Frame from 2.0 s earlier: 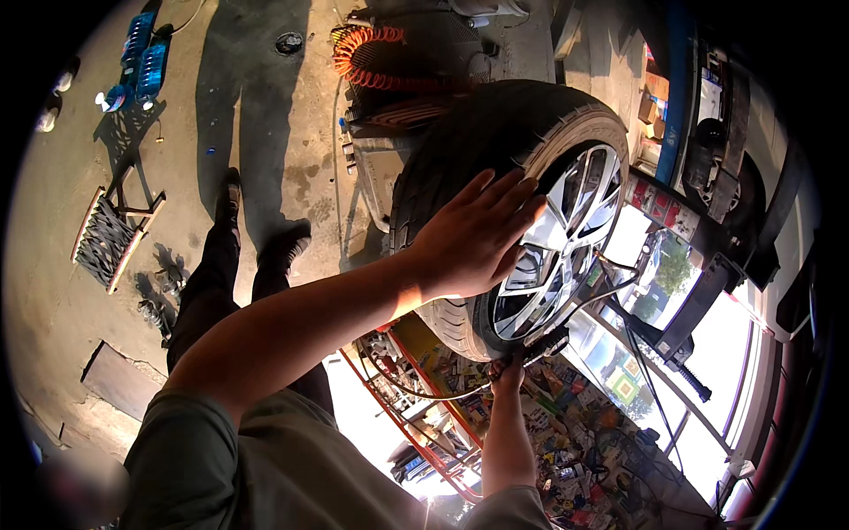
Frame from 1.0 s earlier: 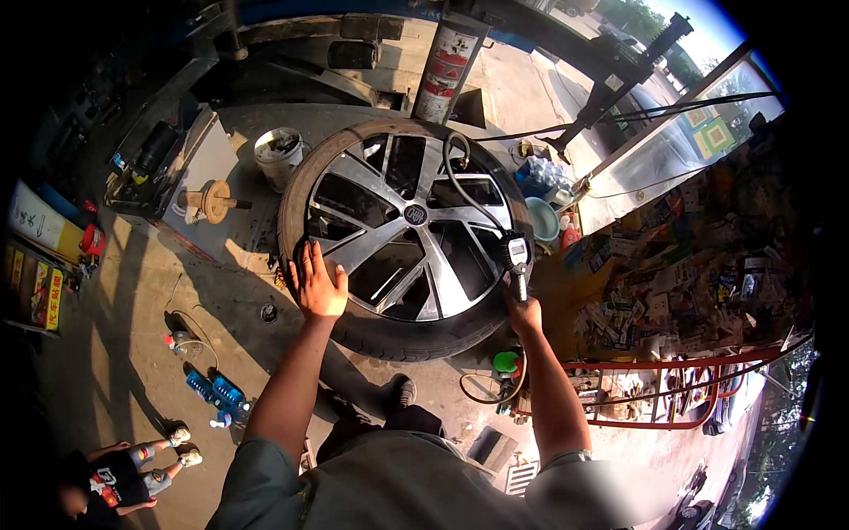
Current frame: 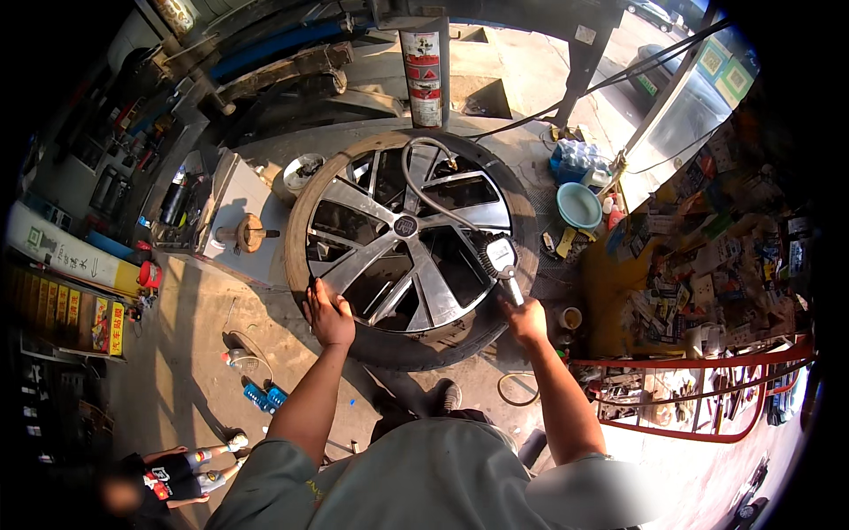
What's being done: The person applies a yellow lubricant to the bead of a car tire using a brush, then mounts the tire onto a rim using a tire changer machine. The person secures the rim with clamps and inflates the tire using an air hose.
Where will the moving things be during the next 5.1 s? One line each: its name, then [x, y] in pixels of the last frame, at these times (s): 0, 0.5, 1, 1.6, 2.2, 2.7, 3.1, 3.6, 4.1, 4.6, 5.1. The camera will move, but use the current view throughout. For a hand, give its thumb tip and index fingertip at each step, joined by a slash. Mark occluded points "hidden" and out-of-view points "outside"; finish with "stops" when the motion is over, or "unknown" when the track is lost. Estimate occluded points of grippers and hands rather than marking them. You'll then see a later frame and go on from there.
tire inflator gauge with hose: [501, 256] [460, 264] [391, 223] stops
left hand: [339, 298]/[317, 280] [339, 299]/[315, 280] [339, 300]/[318, 280] [302, 271]/[290, 275] [304, 268]/[292, 273] [328, 273]/[297, 276] [325, 284]/[298, 283] [325, 285]/[297, 282] [323, 283]/[294, 283] [330, 281]/[308, 284] [364, 348]/[361, 328]
right hand: [501, 301]/[512, 311] [477, 308]/[491, 305] [421, 251]/[431, 226] [516, 315]/[520, 329] [525, 316]/[530, 334] [364, 368]/[340, 337] [367, 362]/[354, 318] [368, 360]/[353, 318] [366, 363]/[348, 319] [355, 364]/[347, 323] [489, 418]/[489, 420]

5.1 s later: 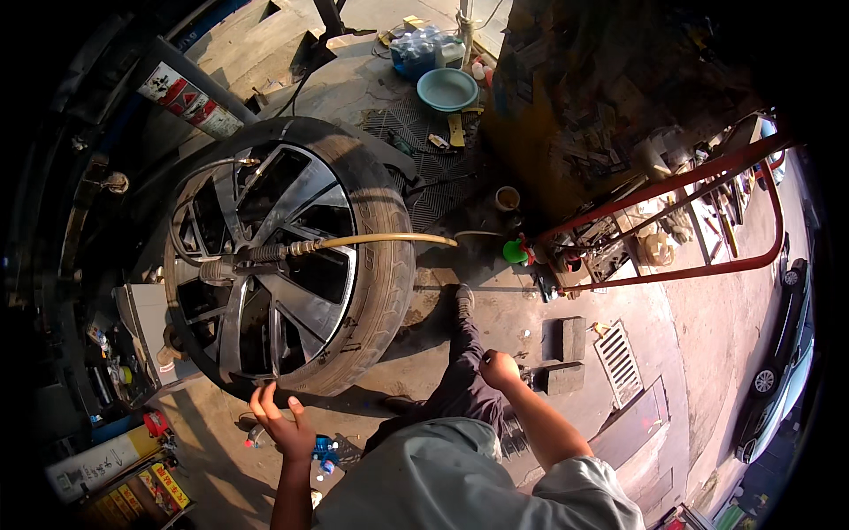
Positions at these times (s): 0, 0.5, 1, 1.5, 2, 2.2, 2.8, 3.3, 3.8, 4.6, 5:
metal tire pry bar: hidden hidden [412, 269] [502, 339] [402, 465] [367, 434] [316, 445] [256, 473] [257, 475] [168, 499] [198, 481]
left hand: [289, 399]/[273, 384] [408, 330]/[408, 327] [410, 338]/[408, 337] [417, 338]/[418, 327] [349, 454]/[330, 437] [280, 415]/[259, 395] [270, 377]/[261, 350] [266, 383]/[254, 355] [260, 384]/[250, 360] [264, 383]/[257, 355] [264, 386]/[256, 356]
right hand: [479, 360]/[482, 358] [412, 265]/[410, 275] [429, 293]/[429, 300] [540, 371]/[545, 385] [470, 477]/[482, 481] [436, 484]/[444, 495] [354, 498]/[358, 514] [266, 508]/[269, 488] [260, 503]/[262, 485] [155, 493]/[171, 490] [133, 476]/[141, 470]

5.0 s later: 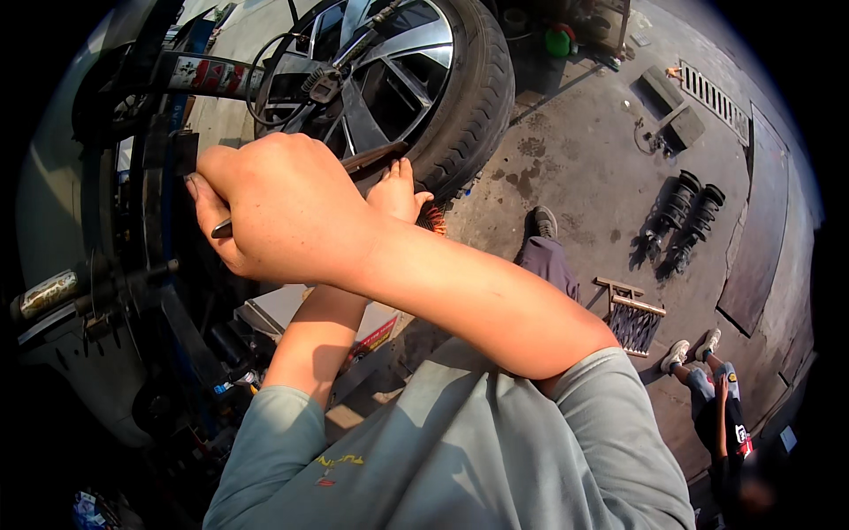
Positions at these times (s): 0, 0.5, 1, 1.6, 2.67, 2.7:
metal tire pry bar: [356, 163] [327, 113] [330, 198] [355, 235] [585, 197] [593, 192]
left hand: [429, 197]/[401, 161] [389, 138]/[372, 135] [390, 150]/[397, 145] [411, 167]/[401, 151] [429, 253]/[418, 258] [425, 248]/[417, 254]
right hand: [203, 196]/[230, 199] [175, 144]/[200, 148] [291, 193]/[321, 175] [323, 209]/[354, 212] [580, 191]/[588, 199] [589, 188]/[596, 196]

